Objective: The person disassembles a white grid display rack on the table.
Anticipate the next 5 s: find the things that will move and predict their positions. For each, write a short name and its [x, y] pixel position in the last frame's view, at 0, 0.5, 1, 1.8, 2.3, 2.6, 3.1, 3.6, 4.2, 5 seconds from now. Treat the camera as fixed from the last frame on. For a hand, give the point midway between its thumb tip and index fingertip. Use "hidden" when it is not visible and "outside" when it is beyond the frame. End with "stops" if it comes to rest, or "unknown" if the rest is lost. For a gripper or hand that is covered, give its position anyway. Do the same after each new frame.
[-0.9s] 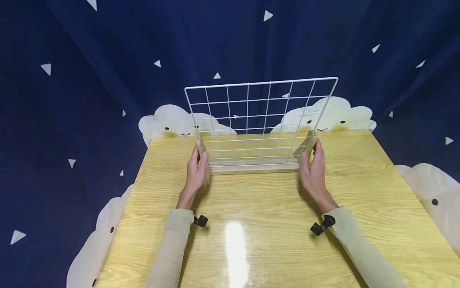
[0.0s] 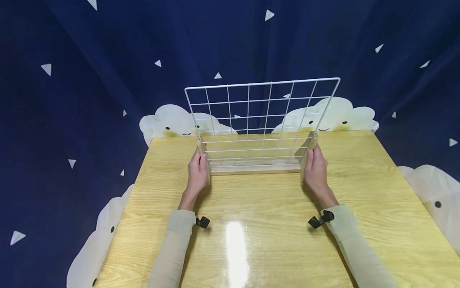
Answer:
white wire grid panel: [259, 128] [259, 129] [259, 129] [253, 128] [250, 127] [248, 127] stops
left hand: [207, 149] [207, 149] [206, 151] [203, 153] [201, 155] [200, 156] [199, 160] stops
right hand: [311, 147] [310, 145] [311, 144] [305, 139] [301, 137] [299, 136] [295, 132] [300, 132] [274, 137] [258, 133]

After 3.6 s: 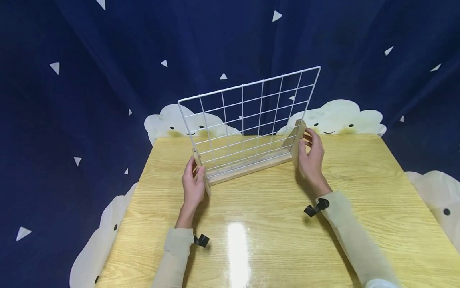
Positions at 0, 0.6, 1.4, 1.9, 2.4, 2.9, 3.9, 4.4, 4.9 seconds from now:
white wire grid panel: [251, 128] [251, 128] [251, 127] [251, 127] [251, 126] [252, 127] [252, 123] [252, 121] [252, 117]
right hand: [305, 134] [278, 139] [263, 134] [263, 134] [263, 134] [263, 134] [263, 131] [263, 128] [264, 124]

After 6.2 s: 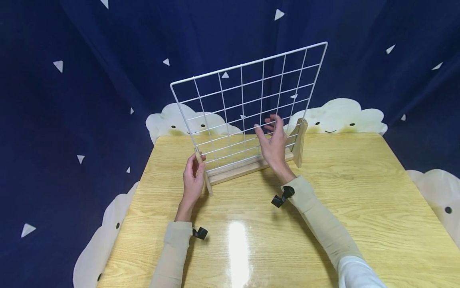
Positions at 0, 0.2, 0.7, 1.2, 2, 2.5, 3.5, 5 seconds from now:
white wire grid panel: [252, 114] [251, 114] [250, 114] [249, 113] [247, 112] [247, 110] [248, 106] [249, 104]
right hand: [264, 121] [264, 121] [265, 121] [262, 121] [262, 118] [263, 117] [263, 114] [265, 111]

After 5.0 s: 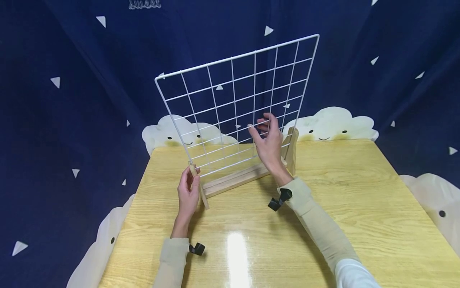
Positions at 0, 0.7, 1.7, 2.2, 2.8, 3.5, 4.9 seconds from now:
white wire grid panel: [242, 114] [242, 111] [243, 103] [244, 94] [244, 89] [253, 104] [274, 159]
wooden rack base: [247, 176] [247, 176] [247, 176] [247, 176] [247, 175] [246, 176] [238, 184]
left hand: [199, 170] [199, 171] [199, 171] [199, 170] [199, 170] [199, 172] [194, 200]
right hand: [258, 120] [257, 117] [259, 111] [260, 104] [264, 97] [277, 106] [297, 148]

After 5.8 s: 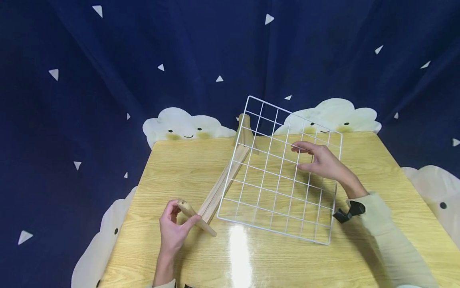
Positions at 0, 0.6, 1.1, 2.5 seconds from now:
white wire grid panel: [282, 170] [285, 174] [285, 179] [274, 182]
wooden rack base: [225, 182] [217, 181] [208, 180] [201, 179]
right hand: [297, 156] [298, 157] [291, 162] [275, 168]

